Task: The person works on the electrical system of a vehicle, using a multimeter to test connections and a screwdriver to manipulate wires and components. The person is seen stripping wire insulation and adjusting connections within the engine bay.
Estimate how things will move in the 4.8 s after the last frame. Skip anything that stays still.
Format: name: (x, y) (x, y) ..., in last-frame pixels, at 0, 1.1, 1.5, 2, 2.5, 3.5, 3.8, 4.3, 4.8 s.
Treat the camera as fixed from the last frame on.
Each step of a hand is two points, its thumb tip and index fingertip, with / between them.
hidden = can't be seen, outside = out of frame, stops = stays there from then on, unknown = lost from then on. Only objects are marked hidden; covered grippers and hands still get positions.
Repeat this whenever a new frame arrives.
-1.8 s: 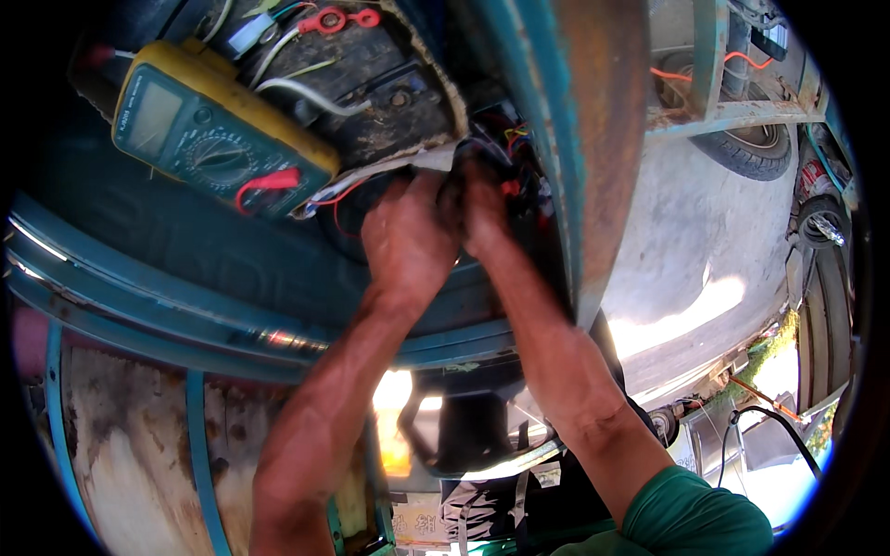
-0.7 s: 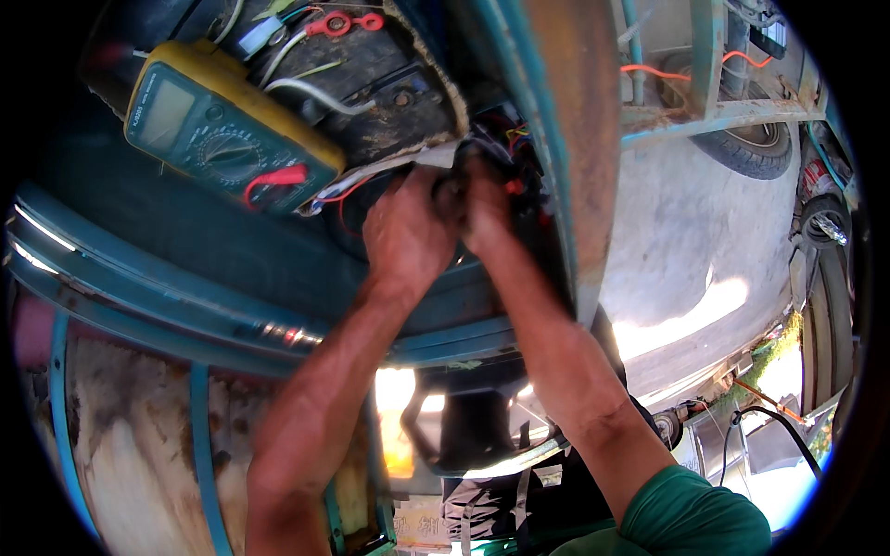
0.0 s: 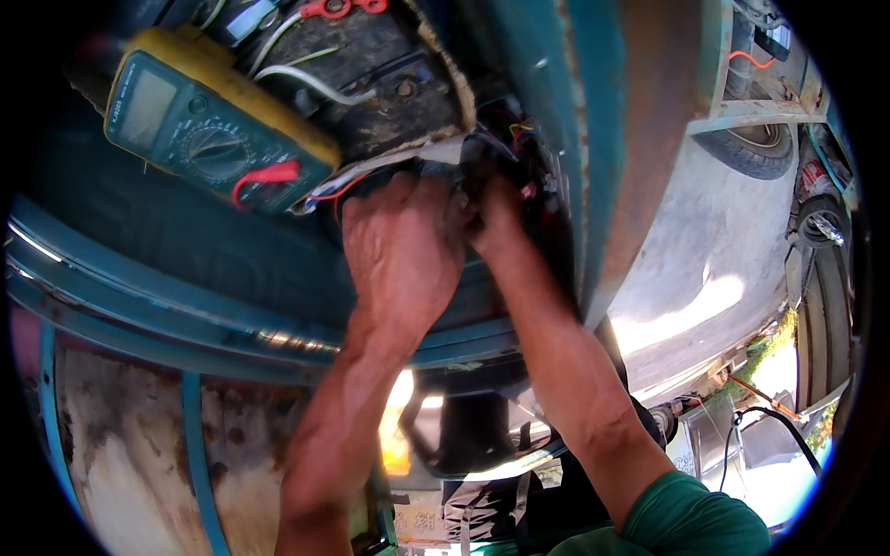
small thin screwdriver: hidden hidden hidden hidden hidden hidden hidden (397, 200) (403, 229)
left hand: (445, 202)/(439, 195) (463, 169)/(455, 148) (466, 169)/(461, 145) (464, 160)/(455, 154) (463, 144)/(457, 137) (449, 150)/(447, 138) (449, 172)/(443, 170) (421, 217)/(404, 188) (408, 240)/(403, 209)
right hand: (475, 163)/(470, 175) (468, 184)/(468, 165) (469, 184)/(472, 168) (468, 179)/(467, 163) (469, 172)/(460, 176) (483, 155)/(474, 164) (483, 153)/(471, 162) (473, 153)/(466, 158) (475, 145)/(460, 156)

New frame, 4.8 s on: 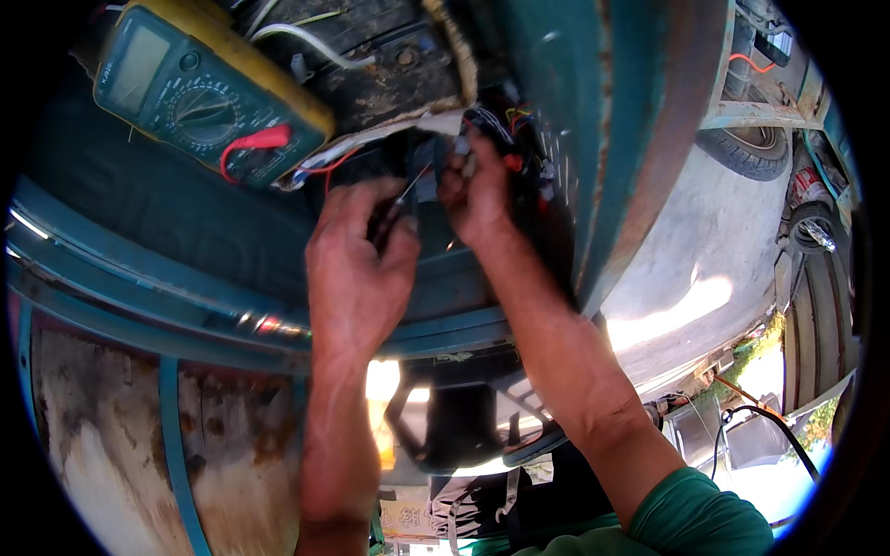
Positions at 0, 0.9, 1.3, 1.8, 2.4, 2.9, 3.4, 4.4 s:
small thin screwdriver: (396, 208) (423, 171) hidden hidden hidden hidden hidden hidden
bundle of thin electrical wires: (483, 118) (484, 120) (481, 119) (482, 120) (479, 123) (476, 122) (468, 125) (465, 126)
left hand: (401, 220)/(397, 188) (424, 175)/(420, 156) (423, 175)/(419, 157) (427, 174)/(424, 159) (432, 175)/(426, 165) (440, 186)/(435, 177) (441, 169)/(429, 169) (447, 173)/(441, 166)
right hand: (472, 130)/(456, 141) (467, 130)/(456, 144) (465, 128)/(452, 145) (464, 140)/(459, 147) (461, 145)/(456, 143) (444, 164)/(447, 152) (461, 150)/(454, 146) (450, 146)/(441, 144)

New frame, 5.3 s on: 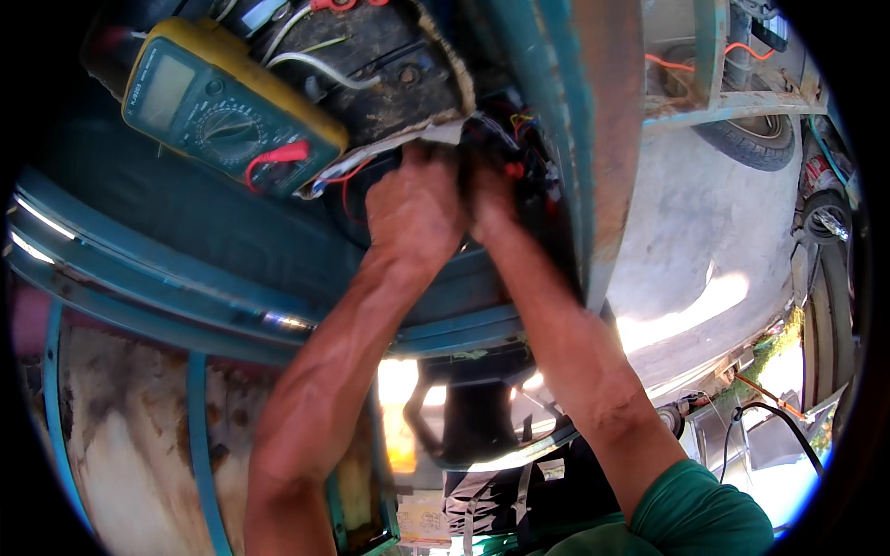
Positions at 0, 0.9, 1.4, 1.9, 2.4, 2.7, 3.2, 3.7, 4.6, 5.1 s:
left hand: (453, 187)/(446, 165) (462, 194)/(443, 192) (460, 196)/(451, 200) (435, 209)/(438, 206) (427, 190)/(421, 176) (442, 186)/(425, 177) (443, 184)/(434, 175) (462, 213)/(450, 202) (449, 171)/(438, 171) (466, 153)/(460, 139)
right hand: (470, 151)/(457, 154) (468, 154)/(460, 154) (473, 153)/(467, 157) (472, 149)/(473, 152) (458, 162)/(449, 160) (462, 162)/(458, 151) (457, 171)/(463, 146) (453, 180)/(469, 150) (462, 175)/(471, 163) (473, 162)/(474, 149)

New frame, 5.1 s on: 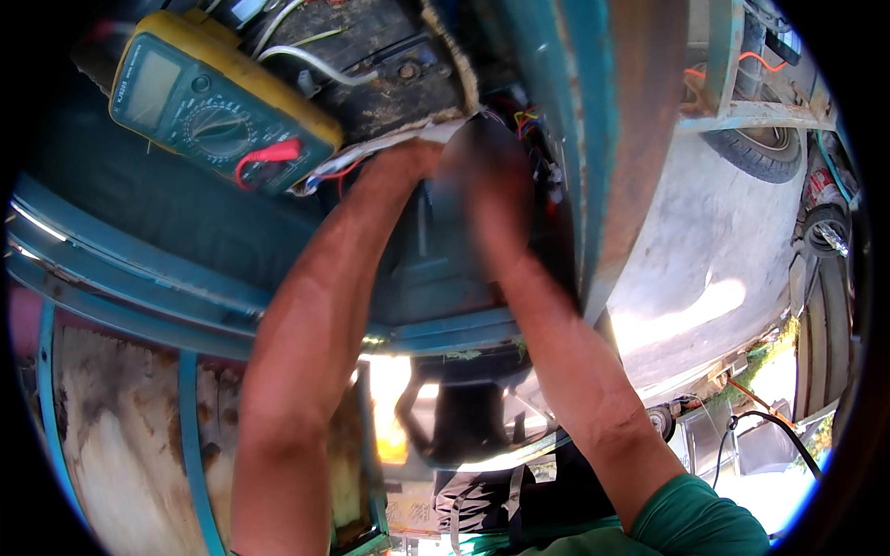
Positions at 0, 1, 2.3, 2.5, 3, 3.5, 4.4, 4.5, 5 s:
small thin screwdriver: hidden hidden (468, 205) (426, 217) (396, 245) (436, 304) (465, 350) (465, 350) (469, 343)
small white plastic connector: hidden (472, 162) hidden hidden hidden hidden (532, 346) stops
bundle of thin electrical wires: hidden (490, 127) (488, 131) (490, 131) (495, 133) (474, 152) stops
left hand: (463, 150)/(458, 136) (470, 125)/(463, 114) (462, 205)/(477, 189) (432, 227)/(450, 208) (413, 244)/(419, 207) (440, 327)/(406, 239) (481, 347)/(476, 324) (481, 347)/(477, 324) (485, 343)/(480, 318)
right hand: (470, 161)/(472, 148) (482, 158)/(472, 157) (486, 152)/(472, 156) (487, 152)/(471, 153) (482, 155)/(471, 153) (464, 283)/(448, 273) (496, 349)/(492, 335) (495, 350)/(492, 337) (490, 339)/(492, 330)

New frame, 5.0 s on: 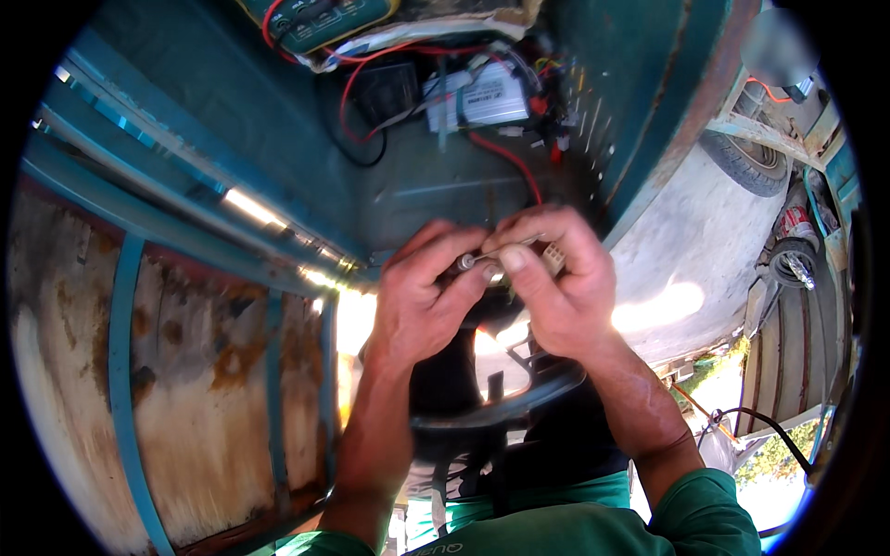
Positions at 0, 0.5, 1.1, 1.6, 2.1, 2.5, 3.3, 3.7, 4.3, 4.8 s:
small thin screwdriver: (473, 260) (474, 260) (461, 251) (453, 245) (448, 228) (411, 201) (407, 192) hidden hidden hidden
left hand: (484, 268)/(483, 237) (478, 266)/(482, 241) (456, 270)/(449, 246) (447, 255)/(435, 243) (440, 236)/(436, 210) (407, 221)/(406, 196) (405, 210)/(404, 187) (444, 101)/(443, 83) (464, 83)/(461, 71) (466, 85)/(464, 75)
right hand: (505, 251)/(507, 241) (491, 253)/(500, 246) (480, 214)/(487, 233) (460, 210)/(479, 233) (461, 189)/(473, 218) (481, 99)/(472, 110) (473, 91)/(483, 81) (472, 85)/(481, 72) (483, 68)/(488, 63) (485, 70)/(496, 64)

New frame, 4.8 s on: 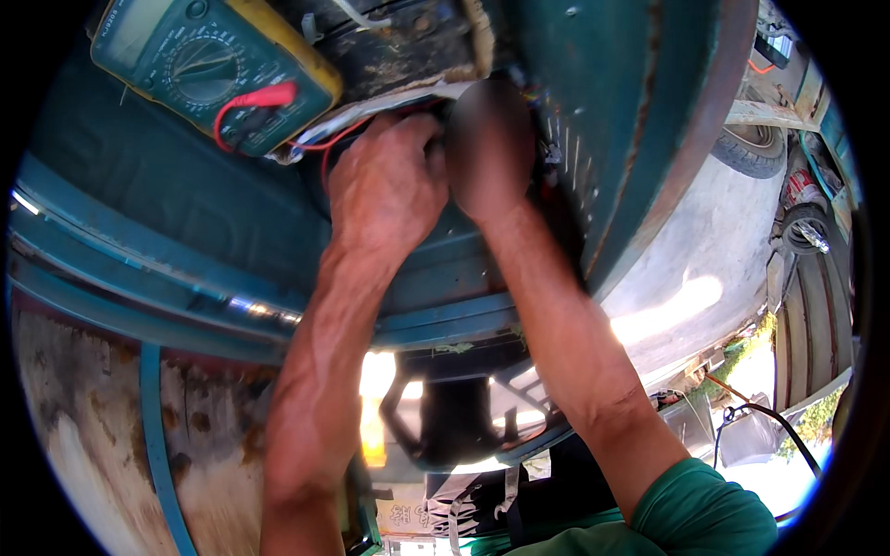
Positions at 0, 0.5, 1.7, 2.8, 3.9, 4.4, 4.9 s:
left hand: (434, 146)/(432, 133) (433, 148)/(431, 130) (437, 149)/(433, 133) (439, 157)/(428, 158) (447, 138)/(424, 142) (448, 154)/(434, 153) (448, 161)/(443, 156)

